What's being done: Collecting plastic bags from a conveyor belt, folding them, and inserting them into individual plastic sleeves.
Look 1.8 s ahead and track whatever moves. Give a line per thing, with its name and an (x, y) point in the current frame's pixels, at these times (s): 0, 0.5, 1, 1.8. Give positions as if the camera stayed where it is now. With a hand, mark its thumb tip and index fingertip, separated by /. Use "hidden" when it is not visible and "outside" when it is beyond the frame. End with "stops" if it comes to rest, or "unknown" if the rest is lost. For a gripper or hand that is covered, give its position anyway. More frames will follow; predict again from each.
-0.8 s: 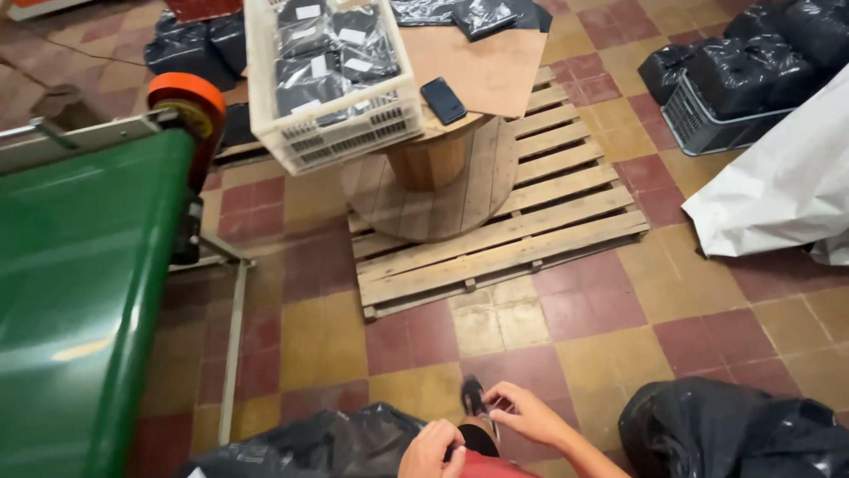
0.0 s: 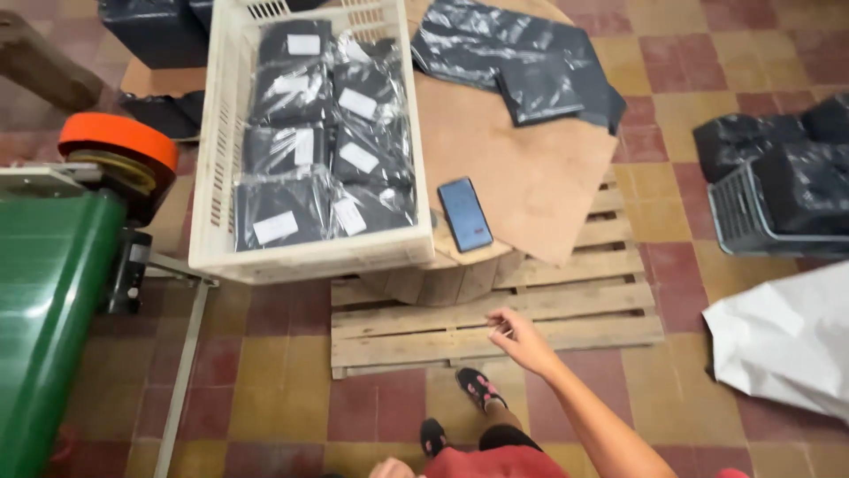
left hand: (430, 465)/outside (437, 428)/(434, 431) outside outside
right hand: (490, 335)/(487, 318) (470, 338)/(470, 334) outside outside

